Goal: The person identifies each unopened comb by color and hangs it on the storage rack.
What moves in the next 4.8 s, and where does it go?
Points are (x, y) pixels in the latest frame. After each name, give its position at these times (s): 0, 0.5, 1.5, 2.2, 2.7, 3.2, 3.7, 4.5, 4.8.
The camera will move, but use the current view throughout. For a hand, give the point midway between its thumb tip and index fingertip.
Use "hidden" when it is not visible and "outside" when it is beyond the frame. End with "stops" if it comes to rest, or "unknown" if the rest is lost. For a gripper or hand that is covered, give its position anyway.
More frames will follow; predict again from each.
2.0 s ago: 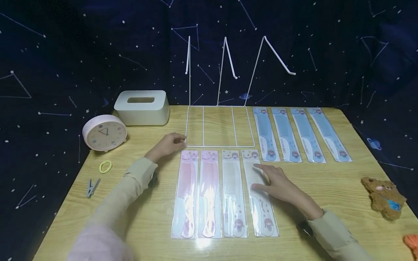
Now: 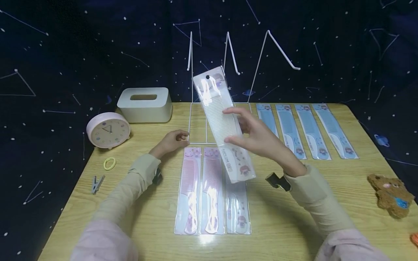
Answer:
white comb in clear packet: (224, 125) (210, 116) (195, 84) (191, 77) stops
right hand: (230, 126) (213, 114) (202, 85) (203, 89) (215, 102) (228, 131) (239, 158) (232, 175) (235, 175)

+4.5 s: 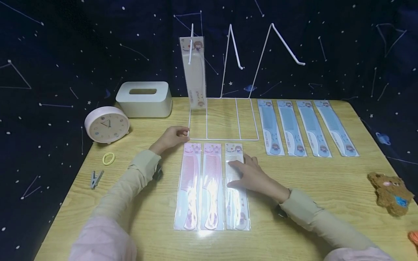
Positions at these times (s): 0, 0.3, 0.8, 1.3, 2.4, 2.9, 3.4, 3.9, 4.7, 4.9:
white comb in clear packet: (236, 186) (239, 186) (241, 185) (245, 166) (208, 109) (206, 105) (200, 86) (196, 78) (193, 75) (193, 75)
right hand: (233, 172) (235, 172) (241, 169) (246, 152) (214, 102) (210, 96) (207, 83) (207, 87) (219, 110) (219, 122)

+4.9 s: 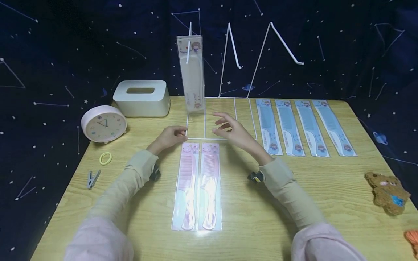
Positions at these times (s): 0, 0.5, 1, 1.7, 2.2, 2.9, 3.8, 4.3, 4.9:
pink comb in clear packet: (210, 186) (210, 186) (215, 186) (231, 188) (233, 185) (235, 146) (235, 111) (229, 86) (227, 77)
right hand: (217, 122) (214, 160) (210, 172) (226, 177) (233, 167) (243, 137) (244, 103) (237, 84) (234, 89)

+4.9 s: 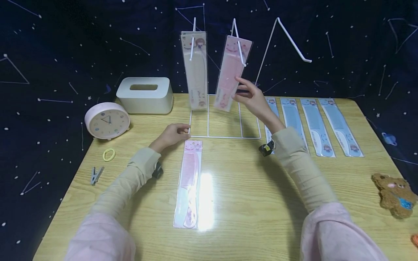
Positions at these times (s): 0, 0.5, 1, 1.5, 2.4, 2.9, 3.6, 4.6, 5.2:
pink comb in clear packet: (189, 184) (189, 184) (189, 184) (189, 184) (208, 189) (210, 188) stops
right hand: (239, 87) (236, 110) (209, 156) (195, 165) (205, 177) (209, 174) (205, 178) (207, 178) (214, 172)

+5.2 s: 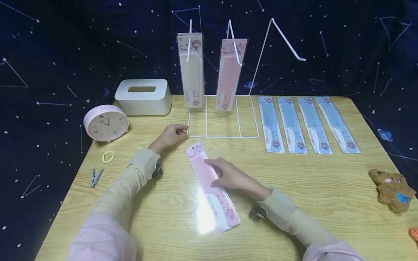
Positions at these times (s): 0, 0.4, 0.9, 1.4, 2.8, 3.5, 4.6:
pink comb in clear packet: (212, 186) (217, 168) (231, 133) (235, 122) (231, 80) stops
right hand: (213, 172) (221, 157) (240, 130) (244, 122) (236, 92) (243, 99) (317, 115)

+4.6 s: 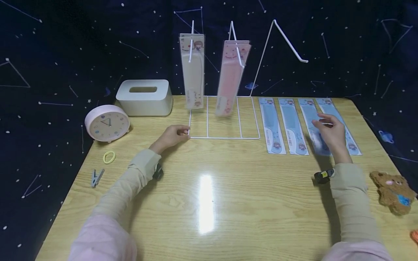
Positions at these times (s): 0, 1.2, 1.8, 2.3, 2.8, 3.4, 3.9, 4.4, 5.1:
blue comb in clear packet: (339, 126) (339, 127) (346, 122) (334, 112) (319, 107) (300, 110) (292, 109) (282, 90) (275, 74)
right hand: (318, 117) (343, 137) (351, 131) (336, 127) (316, 135) (300, 135) (293, 131) (284, 108) (279, 97)

